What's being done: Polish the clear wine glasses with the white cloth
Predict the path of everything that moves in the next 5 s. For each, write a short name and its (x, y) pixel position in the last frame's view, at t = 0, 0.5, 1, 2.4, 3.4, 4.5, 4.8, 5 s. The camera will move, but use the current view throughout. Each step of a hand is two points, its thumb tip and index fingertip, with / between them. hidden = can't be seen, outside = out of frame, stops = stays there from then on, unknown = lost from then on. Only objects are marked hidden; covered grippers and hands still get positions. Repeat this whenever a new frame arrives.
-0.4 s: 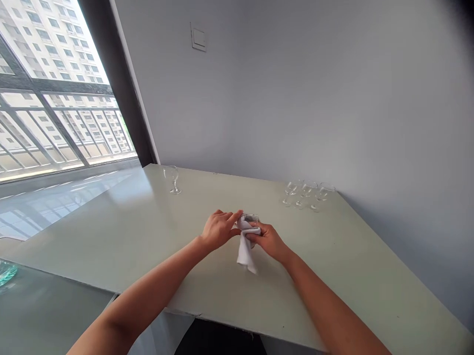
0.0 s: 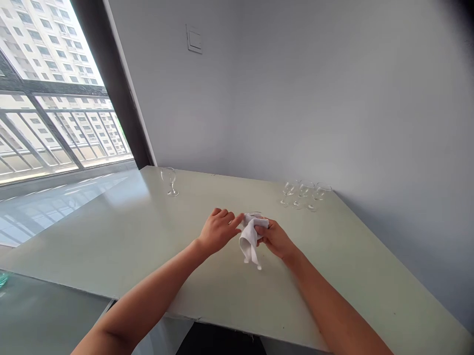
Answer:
white cloth: (250, 240) (249, 238) (250, 244) (238, 238) (234, 236) (225, 263) stops
clear wine glass: (248, 221) (247, 223) (246, 230) (254, 217) (219, 211) (217, 211) (227, 216) (256, 196)
left hand: (240, 229)/(242, 217) (238, 228)/(240, 221) (239, 236)/(235, 239) (245, 228)/(243, 220) (223, 206)/(228, 209) (225, 210)/(215, 200) unknown
right hand: (254, 229)/(250, 230) (255, 229)/(251, 230) (254, 241)/(249, 238) (245, 225)/(238, 222) (242, 235)/(236, 232) (240, 234)/(239, 221) (235, 224)/(234, 224) (253, 207)/(252, 207)

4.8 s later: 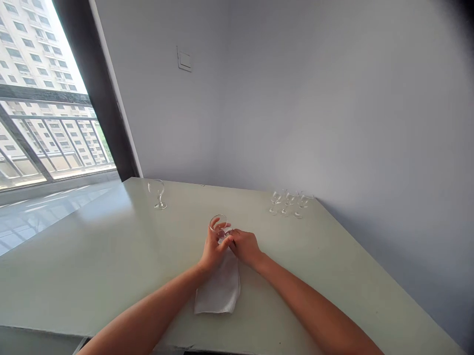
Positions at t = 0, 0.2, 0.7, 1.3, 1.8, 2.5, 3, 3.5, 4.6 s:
white cloth: (221, 286) (221, 286) (221, 286) (213, 278) (219, 283) (247, 228) (269, 237) (250, 247) (234, 259)
clear wine glass: (220, 229) (247, 207) (264, 201) stops
clear wine glass: (157, 194) (157, 194) (157, 194) (157, 194) (157, 194) (218, 214) (219, 218) (226, 221) (232, 235)
right hand: (227, 237)/(226, 236) (244, 217)/(244, 218) (259, 207)/(259, 210) (224, 252)/(218, 249) (213, 271)/(212, 260) (256, 226)/(254, 223) (266, 225)/(256, 226) (250, 231)/(243, 222) (237, 248)/(234, 248)

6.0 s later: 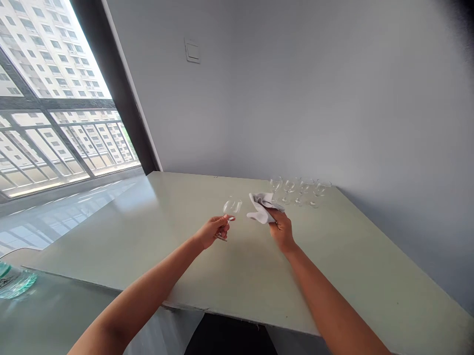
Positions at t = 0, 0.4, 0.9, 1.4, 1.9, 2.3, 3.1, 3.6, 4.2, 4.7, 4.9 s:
white cloth: (263, 208) (244, 220) (252, 227) (255, 245) (244, 237) (244, 241) (245, 228) (248, 246) (246, 256) stops
clear wine glass: (231, 211) (240, 221) (255, 209) (243, 217) (231, 211) (234, 209) (229, 205) (238, 214) (236, 208) (259, 190) (259, 191)
left hand: (228, 216)/(235, 221) (242, 239)/(240, 238) (253, 223)/(251, 208) (246, 216)/(247, 206) (240, 210)/(235, 205) (240, 213)/(238, 203) (231, 205)/(234, 206) (247, 223)/(234, 206) (242, 216)/(232, 200) (244, 224)/(243, 217) (244, 223)/(244, 220)
right hand: (269, 217)/(260, 209) (245, 226)/(241, 224) (266, 213)/(250, 212) (253, 227)/(248, 235) (246, 230)/(246, 227) (244, 228)/(244, 227) (248, 220)/(246, 216) (246, 221)/(240, 228) (237, 215)/(234, 216) (255, 197)/(255, 201) (256, 196)/(256, 199)

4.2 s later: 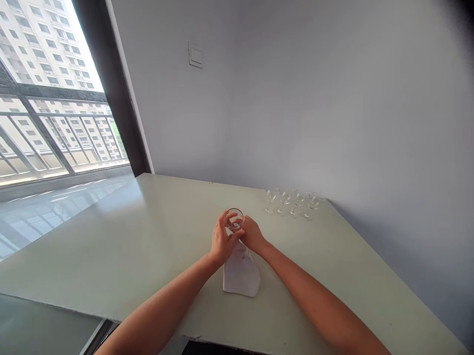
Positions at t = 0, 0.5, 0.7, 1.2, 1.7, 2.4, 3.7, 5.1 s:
white cloth: (241, 272) (241, 272) (241, 272) (238, 269) (252, 242) (246, 266) stops
clear wine glass: (270, 201) (270, 201) (270, 201) (270, 201) (270, 201) (270, 201) (270, 201) (173, 200)
clear wine glass: (235, 221) (256, 200) (256, 201) (255, 201) (255, 201) (256, 199) (179, 190) (179, 190)
left hand: (240, 229)/(230, 211) (240, 236)/(240, 228) (240, 235)/(240, 232) (238, 229)/(238, 237) (225, 220)/(225, 220) (261, 207)/(256, 199) (231, 206)/(231, 200) (181, 204)/(179, 203)
right hand: (234, 227)/(231, 227) (251, 207)/(250, 211) (252, 206)/(252, 209) (235, 274)/(235, 261) (255, 244)/(251, 244) (245, 259)/(239, 264) stops

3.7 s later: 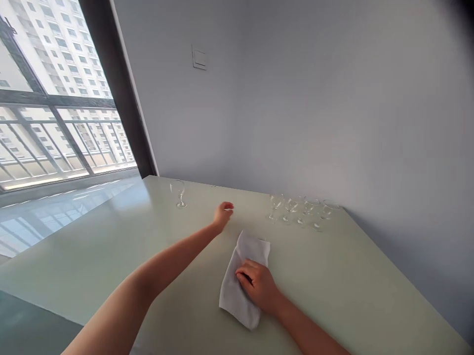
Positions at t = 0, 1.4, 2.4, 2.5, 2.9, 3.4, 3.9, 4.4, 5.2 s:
white cloth: (243, 279) (242, 281) (244, 290) (249, 294) (245, 280) (241, 284) (239, 280) stops
clear wine glass: (275, 207) (172, 205) stops
clear wine glass: (290, 210) (290, 210) (290, 210) (283, 209) (264, 207) (183, 219) (161, 215) (157, 215) (157, 215)
clear wine glass: (305, 212) (305, 212) (305, 212) (305, 212) (305, 212) (305, 212) (305, 212) (308, 213) (188, 234)
left hand: (231, 213)/(231, 206) (179, 209)/(177, 208) (292, 220)/(281, 207) unknown
right hand: (240, 273)/(236, 279) (241, 276)/(237, 282) (243, 273)/(240, 280) (244, 274)/(242, 282) (242, 273)/(238, 280) (240, 277)/(236, 280) (276, 243)/(275, 238) (294, 216)/(302, 215) (188, 249)/(189, 226)

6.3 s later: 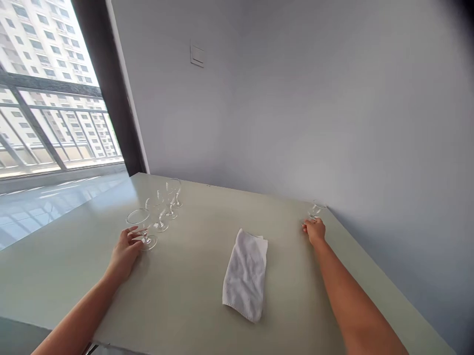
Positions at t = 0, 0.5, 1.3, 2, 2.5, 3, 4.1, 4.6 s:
white cloth: (245, 274) (245, 274) (245, 274) (240, 273) (230, 226) (339, 247) (218, 269) (235, 277)
clear wine glass: (314, 215) (267, 225) (130, 255) (126, 250) (126, 250) (126, 250) (126, 250) (135, 257)
left hand: (144, 243)/(140, 228) (111, 240)/(101, 239) (145, 253)/(144, 254) (116, 265)/(115, 255) (194, 302)/(199, 296) (197, 304)/(202, 298) (132, 268)/(114, 256) (155, 259)/(148, 251)

